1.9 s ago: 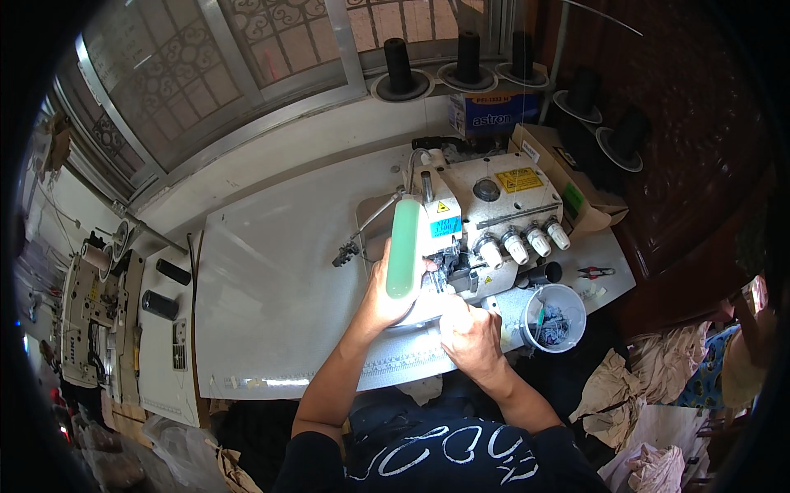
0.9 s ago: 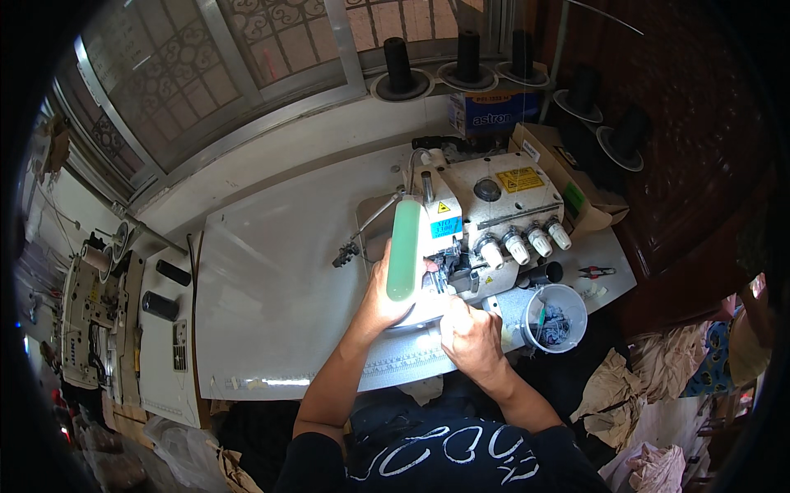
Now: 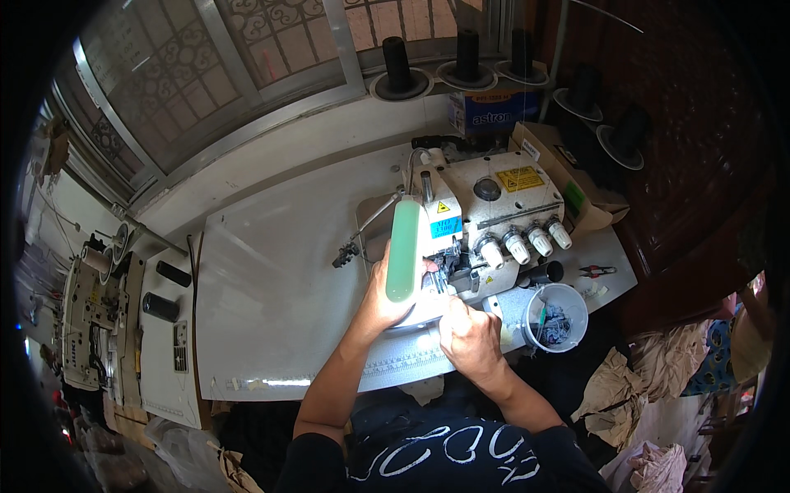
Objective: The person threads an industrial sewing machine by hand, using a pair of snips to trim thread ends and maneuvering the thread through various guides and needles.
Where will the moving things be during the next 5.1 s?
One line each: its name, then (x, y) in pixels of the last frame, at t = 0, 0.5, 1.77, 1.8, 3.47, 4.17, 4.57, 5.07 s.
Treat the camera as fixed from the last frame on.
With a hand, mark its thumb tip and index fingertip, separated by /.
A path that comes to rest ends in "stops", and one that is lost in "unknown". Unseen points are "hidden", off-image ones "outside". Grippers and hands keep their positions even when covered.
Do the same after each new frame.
metal tweezers: (439, 286) (439, 286) (440, 286) (439, 286) (441, 285) (440, 285) (441, 284) (453, 308)
left hand: (423, 269)/(420, 246) (418, 268)/(411, 242) (418, 271)/(412, 240) (418, 271)/(412, 240) (426, 269)/(416, 230) (423, 271)/(413, 240) (423, 270)/(413, 240) (375, 243)/(369, 225)

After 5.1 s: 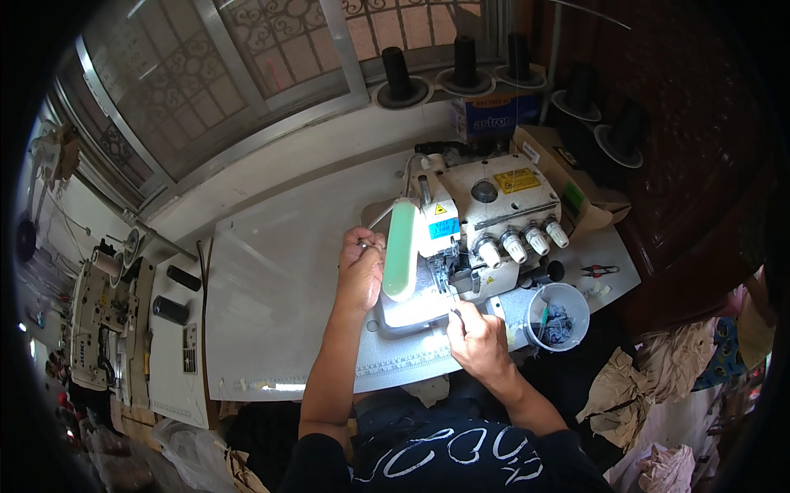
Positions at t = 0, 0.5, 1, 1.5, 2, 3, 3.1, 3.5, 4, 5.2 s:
metal tweezers: (454, 308) (456, 312) (465, 278) (456, 271) (457, 279) (481, 282) (488, 292) (488, 369) (484, 307) hidden
thin black sewing thread: hidden hidden hidden hidden hidden (454, 289) (464, 328) (463, 333) (468, 382) (455, 319)
left hand: (379, 245)/(373, 229) (385, 269)/(383, 247) (408, 265)/(403, 266) (399, 271)/(403, 254) (402, 263)/(401, 257) (432, 314)/(444, 302) (444, 373)/(463, 363) (450, 347)/(461, 331) (464, 431)/(474, 431) (452, 341)/(459, 333)
right hand: (454, 318)/(458, 316) (457, 319)/(460, 313) (483, 299)/(482, 296) (466, 288)/(472, 286) (477, 296)/(477, 292) (481, 302)/(484, 297) (466, 309)/(470, 297) (484, 370)/(473, 369) (459, 330)/(450, 323) (495, 336)/(487, 329)

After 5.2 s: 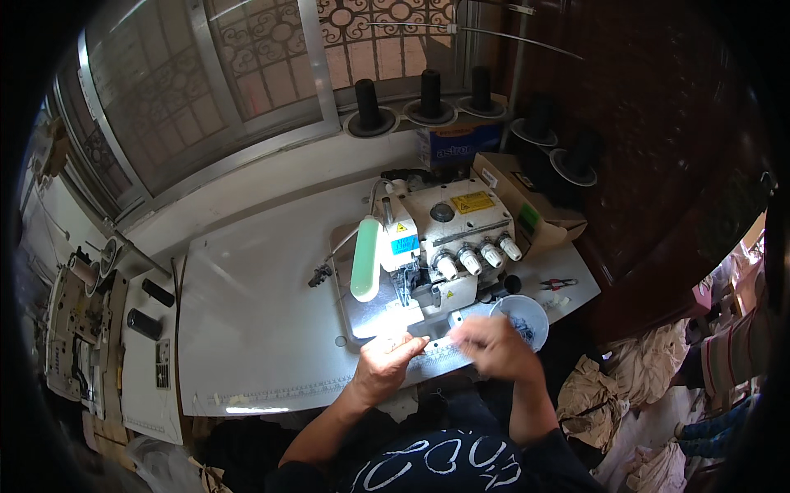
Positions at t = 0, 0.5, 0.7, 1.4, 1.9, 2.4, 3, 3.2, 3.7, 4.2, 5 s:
metal tweezers: hidden (463, 256) (460, 255) (453, 329) (499, 336) (520, 303) (540, 286) (530, 286) stops
red-handled thread snips: (559, 283) (559, 283) (559, 283) (559, 283) (559, 283) (559, 283) (559, 283) (559, 283) (559, 283) (557, 291) (462, 332)
thin black sewing thread: (420, 330) (411, 325) (412, 342) (434, 379) (451, 318) hidden hidden hidden hidden hidden (444, 309)
left hand: (418, 350)/(424, 343) (413, 352)/(422, 343) (421, 377)/(431, 371) (431, 413)/(425, 417) (412, 326)/(431, 306) (396, 330)/(402, 327) (406, 335)/(416, 328) (405, 336)/(415, 330) (414, 332)/(422, 331) (426, 322)/(432, 318) (432, 323)/(438, 319)
right hand: (457, 344)/(450, 337) (485, 260)/(469, 250) (485, 260)/(469, 250) (428, 336)/(423, 333) (479, 337)/(475, 335) (505, 317)/(512, 294) (545, 299)/(550, 298) (540, 288)/(539, 290) (523, 278)/(525, 281) (556, 297)/(563, 289) (457, 338)/(464, 337)

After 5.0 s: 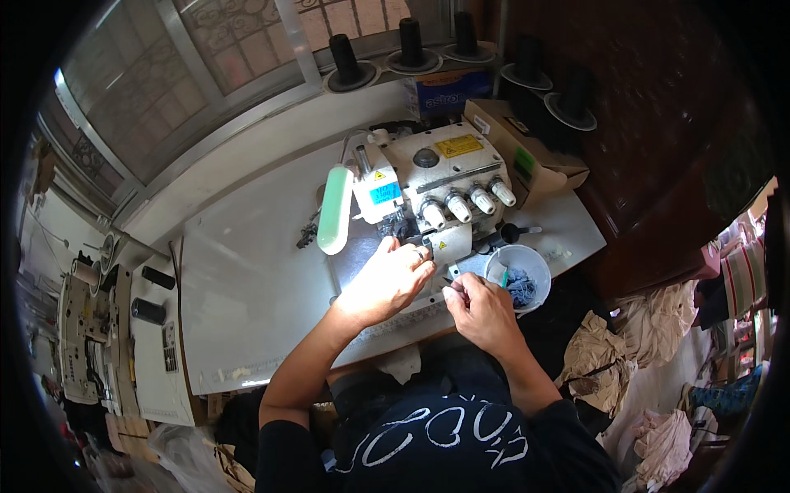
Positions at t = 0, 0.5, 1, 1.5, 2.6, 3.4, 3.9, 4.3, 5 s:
metal tweezers: (528, 230) (528, 230) (528, 230) (528, 230) hidden (441, 276) (407, 262) (398, 263) (410, 260)
red-handled thread snips: (454, 285) (442, 282) (442, 283) hidden (511, 281) stops
thin black sewing thread: (433, 261) (433, 271) (433, 272) hidden hidden hidden (390, 260) stops
left hand: (422, 276)/(428, 272) (421, 284)/(427, 278) (417, 286)/(429, 277) (413, 269)/(413, 266) (386, 256)/(388, 257) (369, 248)/(376, 248) (372, 248)/(384, 242) (370, 253)/(379, 250) (367, 256)/(373, 254)
right hand: (450, 292)/(458, 290) (441, 285)/(454, 289) (438, 284)/(452, 283) (478, 282)/(488, 277) (522, 234)/(520, 231) (456, 307)/(442, 302) (420, 280)/(410, 279) (406, 279)/(401, 283) (431, 274)/(427, 268)

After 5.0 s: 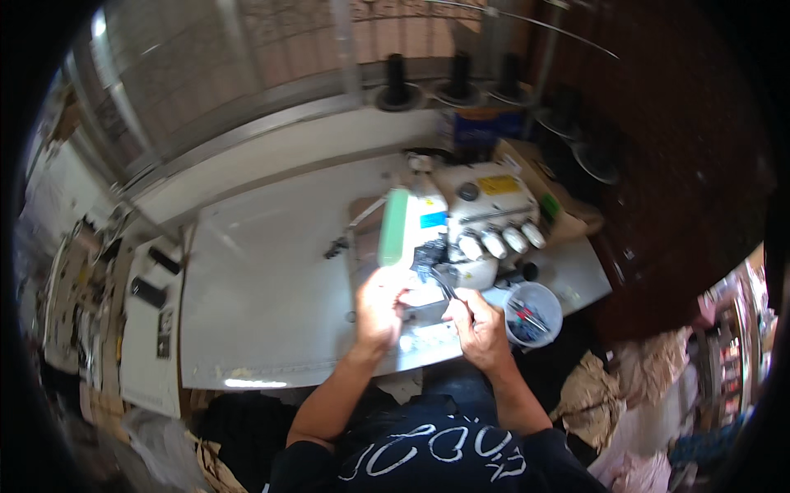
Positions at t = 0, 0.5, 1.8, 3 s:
thin black sewing thread: (419, 285) (422, 286) hidden (439, 306)
left hand: (400, 276)/(405, 276) (421, 286)/(428, 289) (401, 279)/(410, 277) (423, 309)/(430, 309)
right hand: (459, 302)/(455, 296) (423, 290)/(428, 280) (463, 307)/(457, 300) (455, 306)/(449, 296)

